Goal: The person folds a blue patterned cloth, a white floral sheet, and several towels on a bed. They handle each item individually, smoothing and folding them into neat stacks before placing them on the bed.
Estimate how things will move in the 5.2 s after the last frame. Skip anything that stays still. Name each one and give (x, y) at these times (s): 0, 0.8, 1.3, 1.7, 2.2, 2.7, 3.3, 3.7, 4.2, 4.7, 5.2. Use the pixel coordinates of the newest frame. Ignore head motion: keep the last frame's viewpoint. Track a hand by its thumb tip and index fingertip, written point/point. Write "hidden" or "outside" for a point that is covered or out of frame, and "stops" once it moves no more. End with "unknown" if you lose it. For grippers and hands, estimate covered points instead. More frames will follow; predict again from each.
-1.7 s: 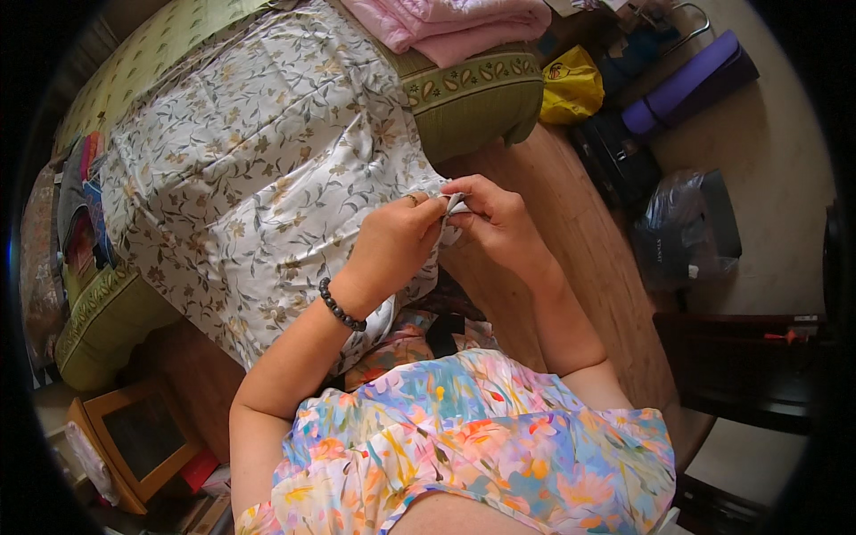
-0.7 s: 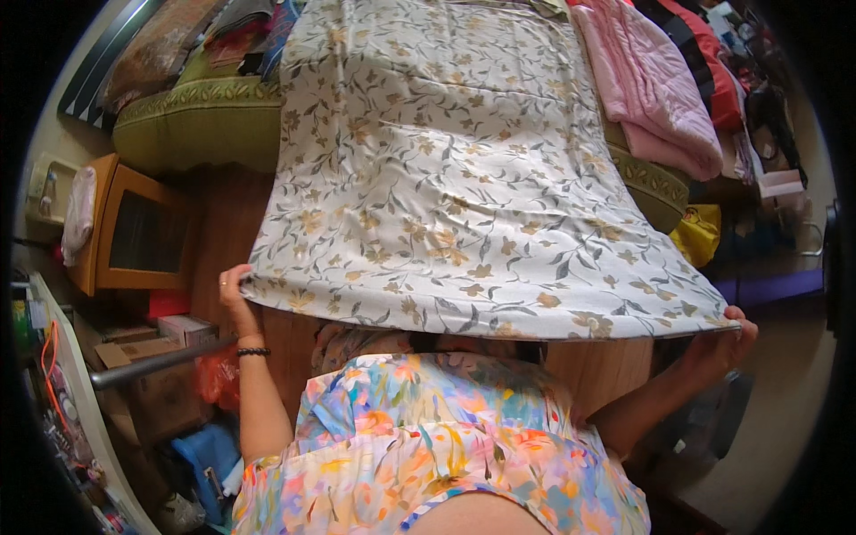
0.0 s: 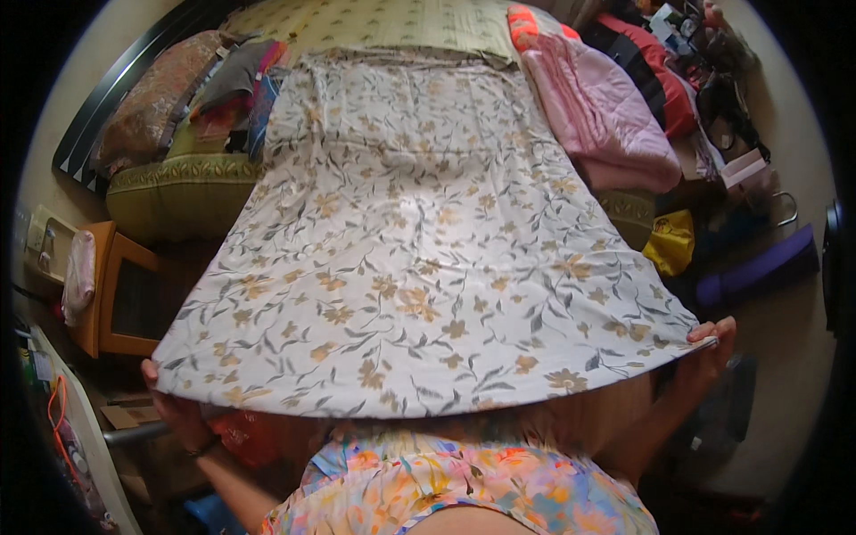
white floral sheet: (415, 241) outside (396, 145) (410, 191) (411, 251) (405, 118) (397, 163) (394, 158) (401, 136) (420, 191) (423, 206)

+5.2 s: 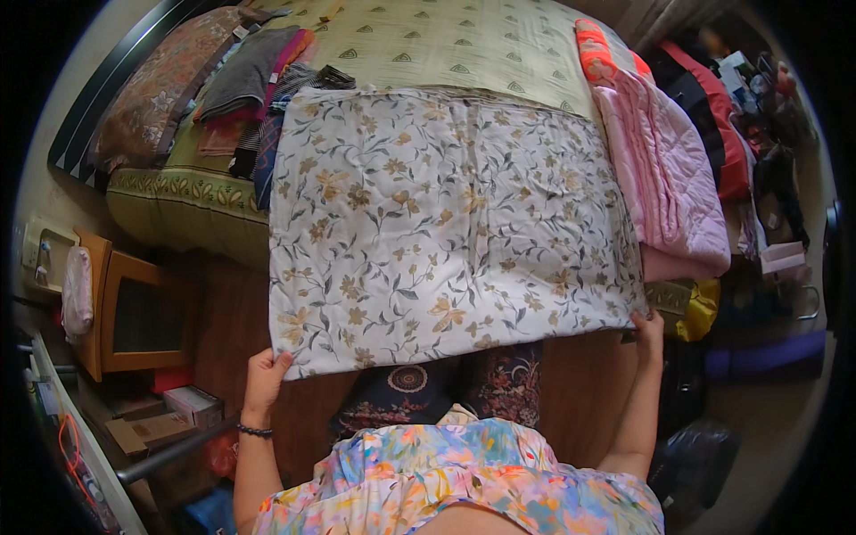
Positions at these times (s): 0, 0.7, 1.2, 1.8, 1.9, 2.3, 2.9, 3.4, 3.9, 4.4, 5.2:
white floral sheet: (455, 227) (444, 222) (436, 219) (415, 211) (416, 199) (437, 219) (439, 216) (448, 213) (457, 215) stops
left hand: (288, 354)/(291, 358) (309, 130)/(314, 107) (302, 165)/(311, 161) (254, 86)/(257, 80) (264, 60)/(267, 59) (284, 107)/(277, 106) (273, 113)/(264, 114) (276, 243)/(267, 236) (304, 317)/(292, 299) (303, 327)/(305, 320) (285, 322)/(291, 320)
right hand: (632, 312)/(640, 301) (472, 126)/(470, 102) (464, 129)/(441, 95) (515, 106)/(509, 95) (516, 92)/(511, 83) (510, 97)/(512, 88) (593, 125)/(595, 120) (588, 187)/(595, 173) (435, 347)/(427, 316) (400, 338)/(395, 319) (403, 335)/(402, 328)

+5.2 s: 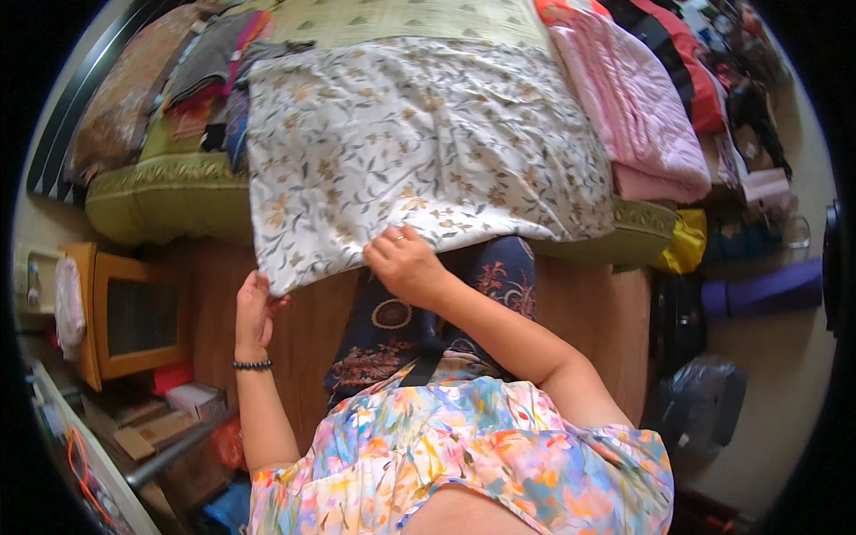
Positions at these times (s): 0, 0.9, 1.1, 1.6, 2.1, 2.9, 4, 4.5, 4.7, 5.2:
white floral sheet: (421, 154) (440, 159) (429, 164) (391, 166) (348, 173) (357, 164) hidden (497, 107) outside (466, 209)
left hand: (265, 272)/(272, 271) (231, 273)/(216, 242) (233, 289)/(235, 277) (256, 289)/(268, 273) (291, 269)/(297, 279) (324, 268)/(325, 274) unknown
right hand: (380, 266)/(379, 258) (641, 205)/(643, 208) (650, 227)/(650, 224) (585, 113)/(585, 107) (370, 291)/(348, 262) (453, 248)/(465, 211) unknown

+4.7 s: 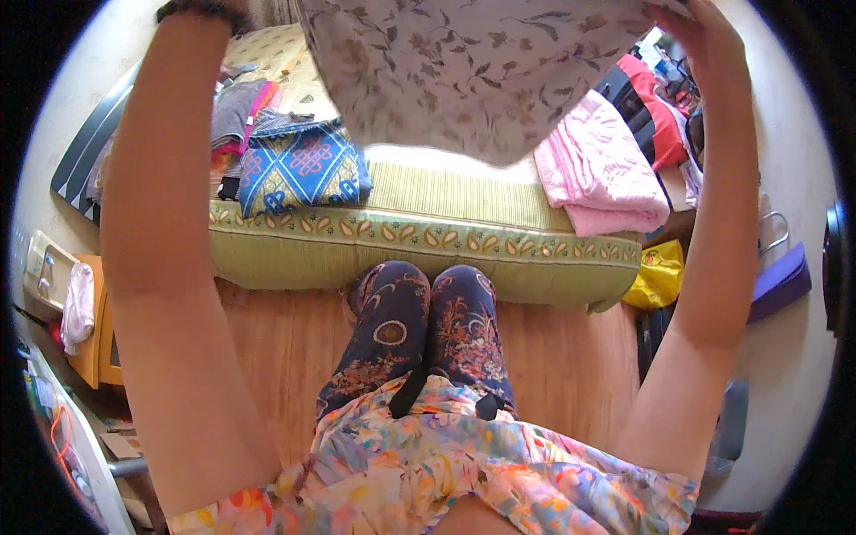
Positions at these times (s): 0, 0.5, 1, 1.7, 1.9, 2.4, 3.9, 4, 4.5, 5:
white floral sheet: (461, 67) (435, 261) (432, 289) (430, 288) (429, 283) (428, 280) (429, 285) (428, 287) (438, 237) (434, 224)
left hand: outside (347, 333)/(349, 325) (346, 384)/(345, 374) (365, 188)/(375, 187) (374, 186)/(377, 188) (375, 186)/(377, 177) (334, 358)/(340, 327) (333, 370)/(350, 353) (346, 226)/(352, 221) (369, 181)/(359, 172)
right hand: outside (528, 353)/(528, 349) (516, 401)/(515, 393) (474, 194)/(475, 173) (466, 196)/(467, 173) (495, 182)/(501, 175) (525, 363)/(512, 341) (524, 375)/(504, 359) (548, 254)/(536, 244) (503, 199)/(507, 204)

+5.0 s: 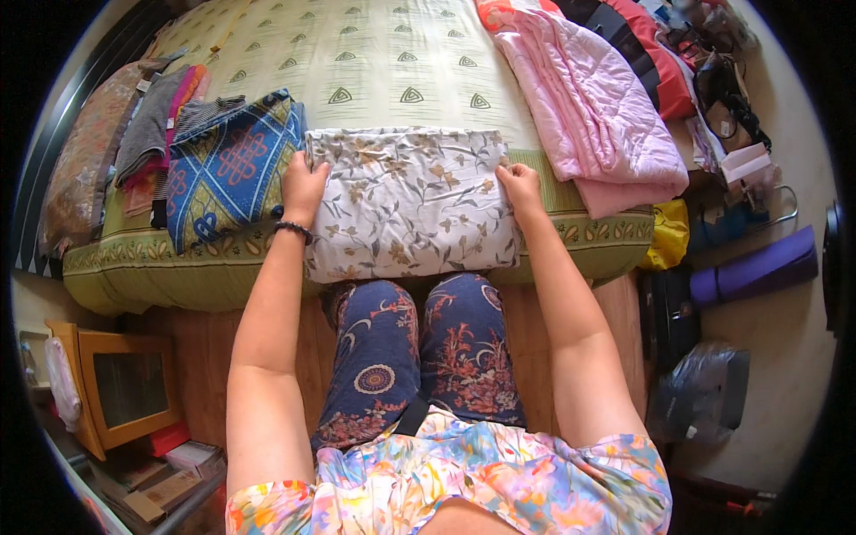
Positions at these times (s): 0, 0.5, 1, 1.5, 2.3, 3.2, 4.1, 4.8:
white floral sheet: (412, 203) (408, 199) (419, 312) (417, 353) (414, 353) (420, 344) (431, 349) (771, 350)
left hand: (324, 166)/(310, 156) (326, 227)/(314, 228) (308, 332)/(324, 310) (328, 319)/(313, 287) (357, 284)/(358, 264) (309, 336)/(346, 335) (313, 360)/(339, 350) (407, 297)/(420, 294)
right hand: (496, 169)/(500, 173) (495, 204)/(524, 201) (544, 296)/(535, 273) (507, 308)/(513, 280) (470, 274)/(474, 254) (512, 310)/(496, 304) (518, 346)/(494, 325) (788, 200)/(775, 180)

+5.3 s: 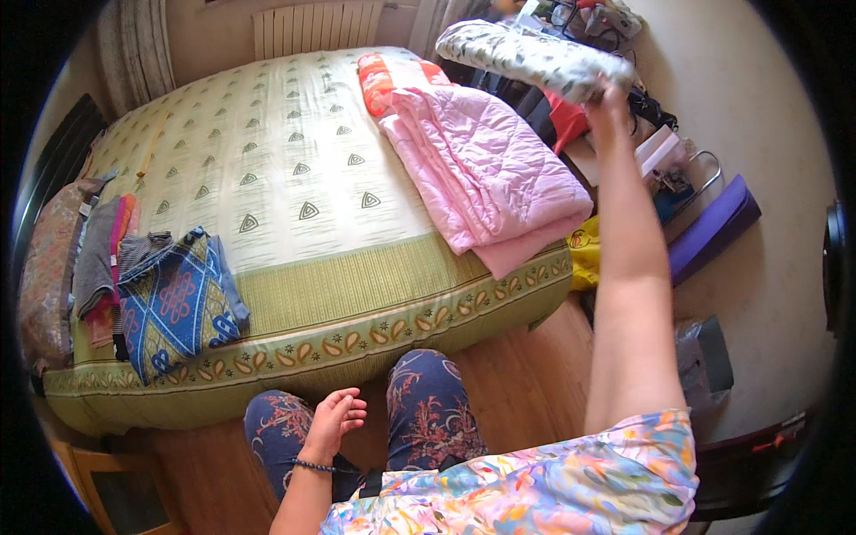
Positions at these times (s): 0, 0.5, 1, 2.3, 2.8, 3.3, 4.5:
white floral sheet: (535, 60) (487, 151) (475, 161) stops
blue patterned cloth: (178, 304) (178, 304) (178, 304) (181, 299) (172, 297) (251, 340) (483, 147)
left hand: (349, 397)/(356, 392) (355, 396)/(362, 392) (351, 402)/(357, 398) (141, 352)/(146, 358) (123, 313)/(126, 307) (154, 368)/(172, 346) (318, 354)/(325, 347)
right hand: (596, 72)/(592, 62) (540, 186)/(538, 182) (548, 178)/(560, 164) (278, 317)/(276, 298) (233, 309)/(237, 331) (331, 301)/(315, 291) (515, 174)/(511, 172)

